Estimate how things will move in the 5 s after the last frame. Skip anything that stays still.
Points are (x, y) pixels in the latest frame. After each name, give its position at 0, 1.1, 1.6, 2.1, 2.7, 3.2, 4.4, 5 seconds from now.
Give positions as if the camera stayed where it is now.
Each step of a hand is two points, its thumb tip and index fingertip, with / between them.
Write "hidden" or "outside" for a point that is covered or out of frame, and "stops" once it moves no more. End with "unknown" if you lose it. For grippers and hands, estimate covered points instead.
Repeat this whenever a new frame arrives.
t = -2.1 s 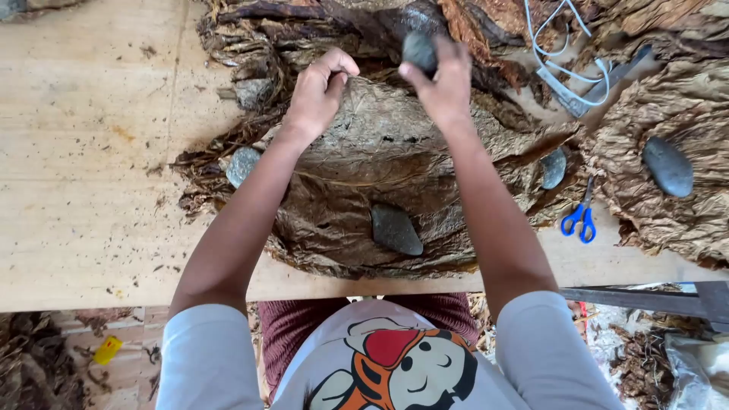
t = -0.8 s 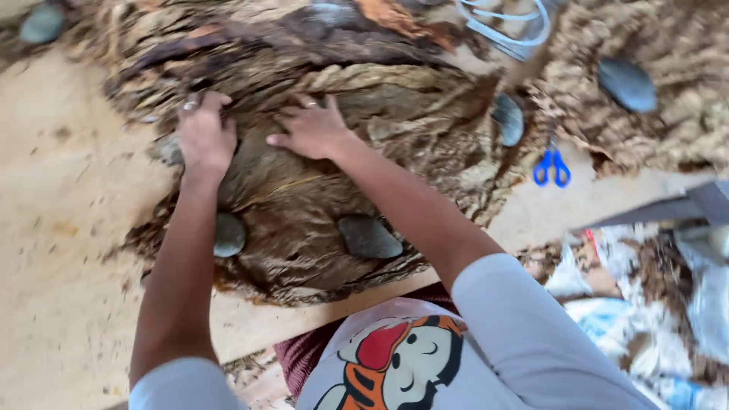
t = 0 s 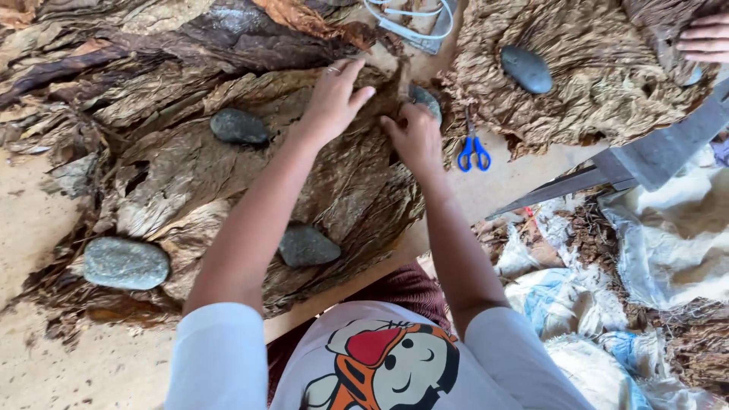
small blue-grey stone: (424, 105) (424, 105) (424, 105) hidden hidden (420, 107) (403, 122) (405, 124)
left hand: (373, 90)/(364, 59) (406, 42)/(405, 43) unknown
right hand: (383, 119)/(402, 126) (431, 81)/(435, 79) (444, 76)/(434, 91) (421, 161)/(426, 163) (431, 146)/(431, 149) (406, 123)/(420, 88) (395, 131)/(409, 103) (359, 92)/(369, 59)

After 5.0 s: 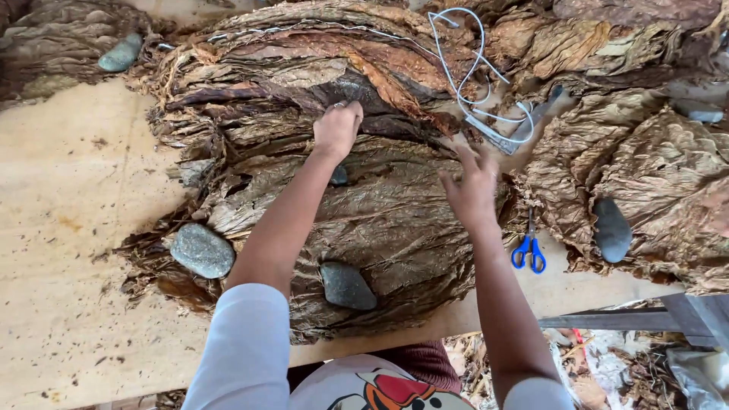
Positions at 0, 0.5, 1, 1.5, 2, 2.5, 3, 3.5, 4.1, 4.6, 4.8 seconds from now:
dark brown tobacco leaf: (351, 91) (351, 104) (406, 137) (647, 382) outside (648, 295) (489, 257) (506, 222) (389, 231) (352, 258) (339, 265)
left hand: (358, 122)/(357, 124) (334, 116)/(325, 111) (336, 92)/(327, 97) (659, 264)/(625, 237) (641, 367)/(630, 344) (556, 219)/(538, 198) (433, 264)/(445, 232) (400, 184)/(420, 175) (291, 193)/(268, 208) (138, 239)/(149, 234) (213, 283)/(216, 261)
right hand: (440, 169)/(457, 146) (400, 131)/(393, 123) (506, 195)/(497, 176) outside outside (676, 386)/(680, 372) (533, 309)/(538, 299) (623, 247)/(624, 251) (501, 168)/(510, 165) (280, 263)/(280, 239) (254, 253)/(246, 232)

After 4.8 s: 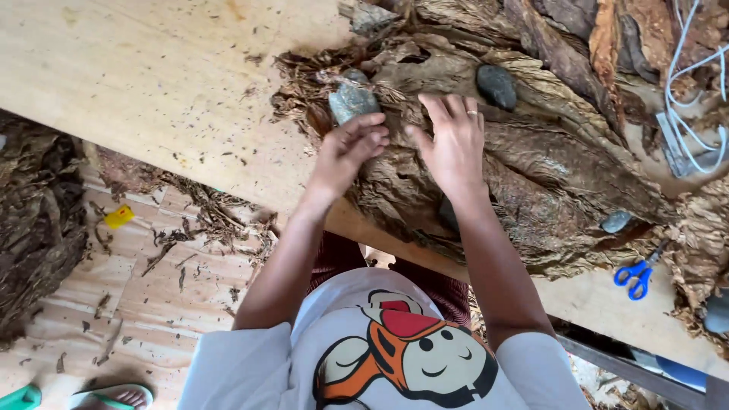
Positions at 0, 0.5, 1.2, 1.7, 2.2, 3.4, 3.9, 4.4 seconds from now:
blue-handled scissors: (639, 272) (639, 272) (639, 272) (639, 272) (642, 271) (648, 297) (509, 125) (428, 114)
dark brown tobacco leaf: (507, 182) (516, 180) (514, 171) (505, 172) (503, 171) (485, 174) (482, 182) (486, 200)
left hand: (373, 135)/(382, 116) (404, 117)/(397, 92) (388, 94)/(391, 99) (417, 100)/(415, 111) (383, 62)/(388, 48) (398, 82)/(390, 66) (390, 83)/(391, 62) (394, 102)/(402, 87)
right hand: (413, 128)/(423, 103) (434, 114)/(425, 88) (423, 99)/(420, 96) (559, 125)/(566, 104) (607, 274)/(620, 270) (642, 309)/(658, 290) (514, 157)/(514, 111) (440, 145)/(450, 92)

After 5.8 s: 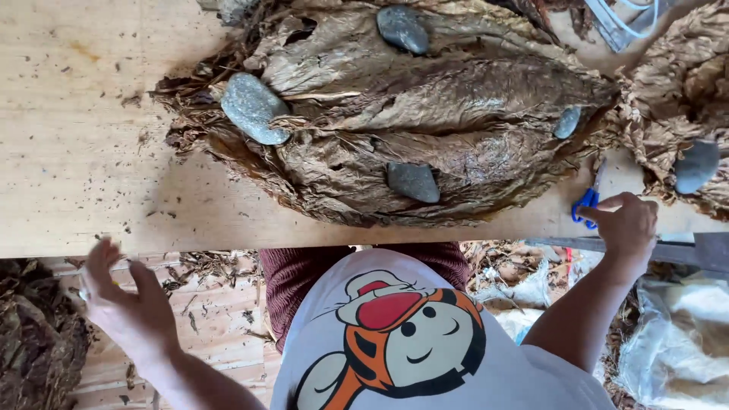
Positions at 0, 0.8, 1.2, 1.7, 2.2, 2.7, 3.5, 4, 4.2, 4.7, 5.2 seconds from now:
large light speckled stone: (255, 108) (255, 108) (255, 108) (255, 108) (235, 100) (258, 54) (239, 81) (252, 95) stops
dark brown tobacco leaf: (433, 128) (433, 121) (426, 114) (434, 115) (436, 108) (440, 108) (413, 110) (409, 113) (418, 103) (409, 103) (416, 95)
left hand: (136, 266)/(109, 240) (337, 129)/(326, 99) (322, 125)/(322, 115) (307, 138)/(314, 123) (321, 156)/(314, 131) (257, 114)/(251, 83) (214, 103)/(202, 85) (303, 151)/(304, 129) (302, 144)/(304, 141) (364, 155)/(358, 106) (365, 67)/(375, 71)
right hand: (580, 208)/(599, 204) (384, 89)/(380, 88) (377, 48)/(374, 43) (265, 87)/(252, 64) (233, 116)/(215, 67) (246, 51)/outside (226, 101)/(237, 53) (354, 108)/(353, 88) (396, 160)/(404, 131) (438, 112)/(431, 114) (396, 180)/(415, 141)

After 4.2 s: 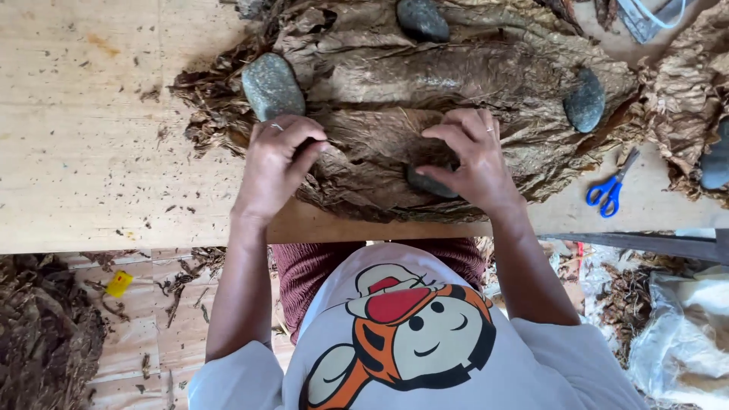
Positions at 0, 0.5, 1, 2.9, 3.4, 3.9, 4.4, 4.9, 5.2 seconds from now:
dark angular flat stone: (432, 180) (432, 180) (428, 171) hidden (401, 241) (488, 275) (528, 208) (415, 165) (413, 166)
dark brown tobacco leaf: (433, 102) (439, 105) (452, 97) hidden (453, 149) (444, 144) (435, 138) (440, 126) (448, 118)
left hand: (323, 147)/(325, 144) (385, 158)/(381, 109) (388, 69)/(397, 73) unknown
right hand: (417, 163)/(425, 134) (460, 115)/(453, 116) (417, 183)/(437, 144) (390, 250)/(397, 234) (405, 258)/(396, 225) (539, 290)/(476, 244) (580, 214)/(524, 174) (401, 185)/(414, 144) (392, 199)/(408, 150)

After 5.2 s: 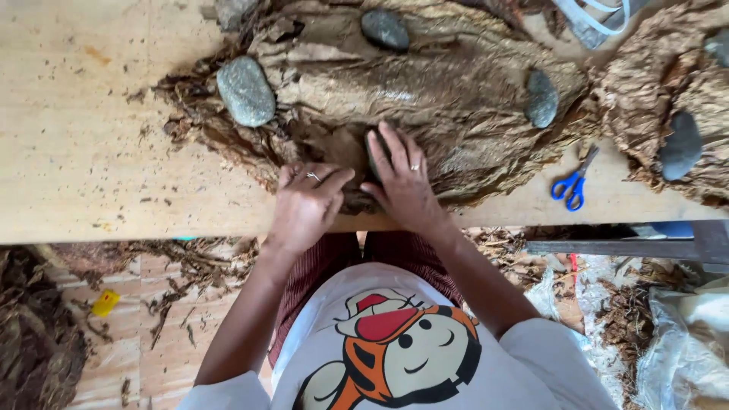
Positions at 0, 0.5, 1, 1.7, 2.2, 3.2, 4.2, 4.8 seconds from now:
dark grey oval stone: (385, 30) (386, 23) outside (384, 34) (391, 44) stops
small blue-grey stone: (541, 98) (541, 98) (541, 98) (541, 98) (538, 93) hidden (506, 73) (506, 73)
dark brown tobacco leaf: (399, 102) (399, 105) (388, 94) (387, 113) (383, 107) (395, 118) (388, 109) (388, 109)
left hand: (338, 184)/(352, 175) (378, 69)/(375, 57) (373, 1)/(372, 5) (373, 22)/outside (488, 55)/(506, 47) (544, 48)/(543, 52) unknown
right hand: (358, 185)/(368, 136) (386, 28)/(390, 11) outside (378, 52)/(390, 18) (523, 103)/(551, 78) (446, 84)/(469, 43) (507, 65)/(532, 50) (491, 184)/(538, 146)

